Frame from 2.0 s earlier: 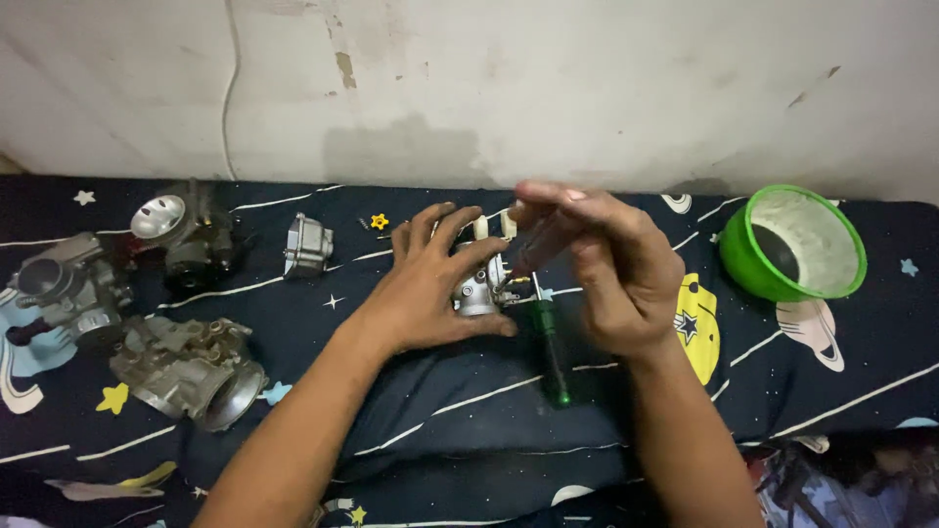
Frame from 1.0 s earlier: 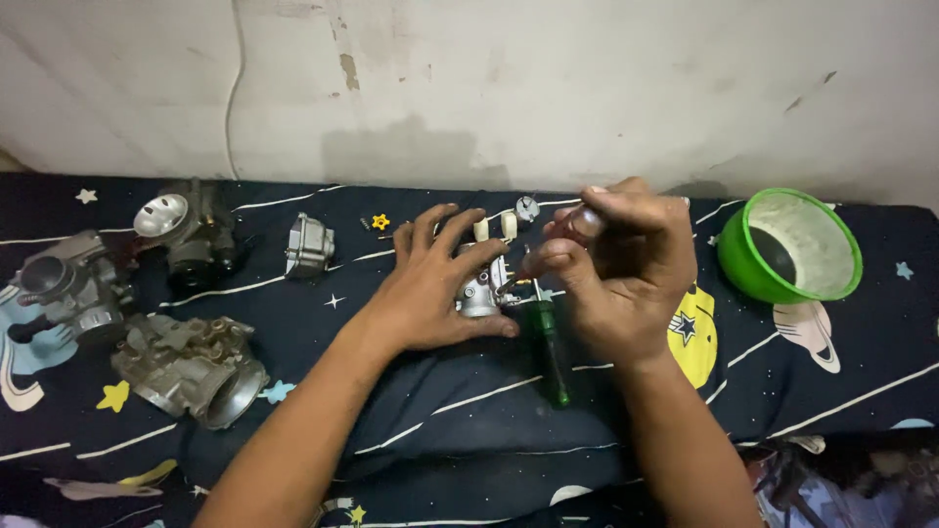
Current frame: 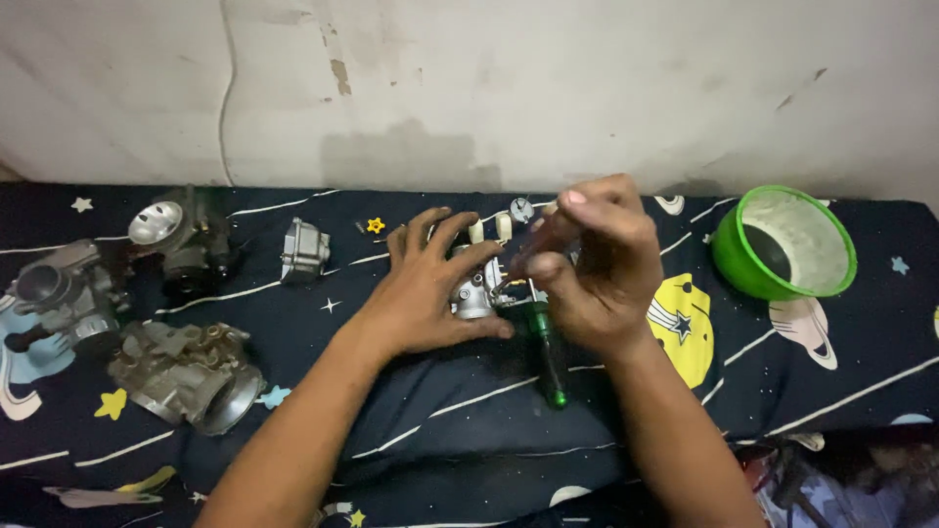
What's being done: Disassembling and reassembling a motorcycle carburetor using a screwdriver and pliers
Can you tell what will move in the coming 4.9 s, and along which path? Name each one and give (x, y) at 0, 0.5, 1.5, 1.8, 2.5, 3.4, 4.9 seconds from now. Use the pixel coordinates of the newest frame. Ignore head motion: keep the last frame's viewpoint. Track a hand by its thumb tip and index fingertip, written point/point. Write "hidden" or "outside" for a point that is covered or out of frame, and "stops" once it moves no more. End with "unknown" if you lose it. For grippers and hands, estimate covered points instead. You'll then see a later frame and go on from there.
red screwdriver with translucent handle: (540, 239) (528, 241) (540, 242) (534, 239) (538, 244) (548, 214) (569, 315)
right hand: (540, 262)/(575, 204) (552, 250)/(563, 204) (569, 249)/(509, 201) (553, 248)/(518, 220) (545, 243)/(525, 221) (527, 241)/(576, 132) (538, 271)/(542, 251)

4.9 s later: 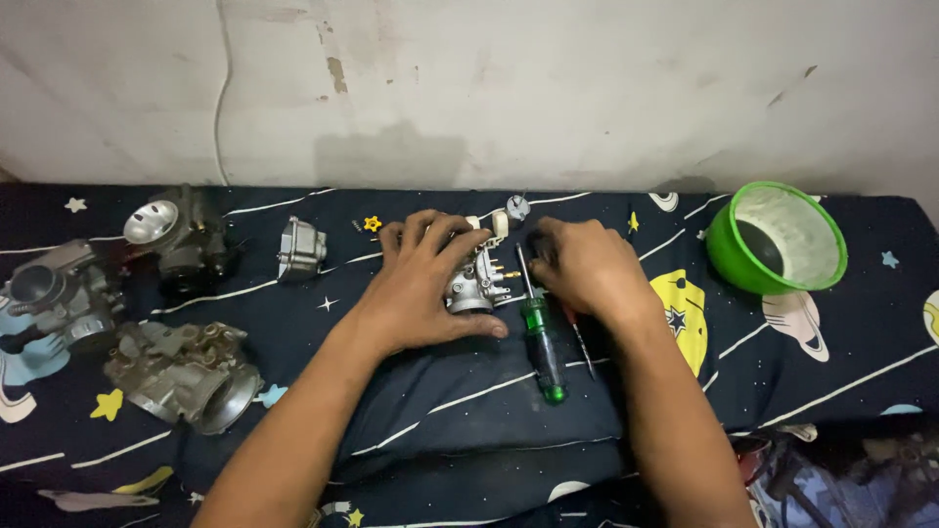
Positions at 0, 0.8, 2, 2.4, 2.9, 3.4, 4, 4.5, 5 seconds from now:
thin metal float pin: hidden hidden hidden hidden (347, 247) (347, 247) (347, 247) (347, 247) (313, 244)
left hand: (502, 339)/(490, 238) (500, 335)/(481, 239) (484, 347)/(467, 249) (471, 289)/(449, 224) (371, 221)/(372, 193) (359, 240)/(359, 223) (357, 239)/(364, 224) (352, 234)/(369, 223) (358, 230)/(369, 230)
right hand: (537, 267)/(540, 248) (510, 278)/(517, 278) (502, 280)/(519, 298) (496, 267)/(504, 271) (471, 259)/(467, 252) (413, 241)/(417, 230) (404, 243)/(414, 226) stops

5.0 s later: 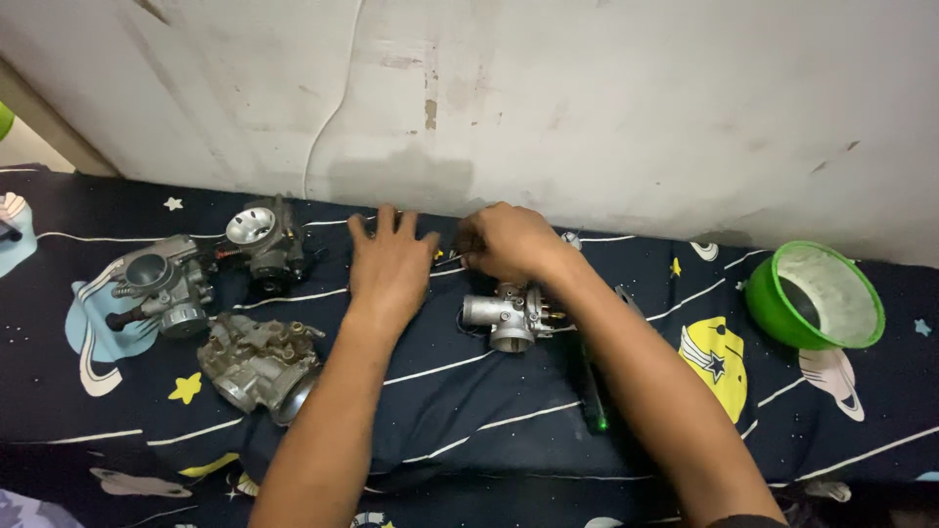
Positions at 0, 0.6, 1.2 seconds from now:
thin metal float pin: (450, 258) (506, 254) (593, 266)
left hand: (424, 251)/(432, 252) (429, 261)/(437, 244) (479, 263)/(496, 241)
right hand: (466, 260)/(472, 248) (503, 255)/(505, 246) (536, 272)/(538, 262)

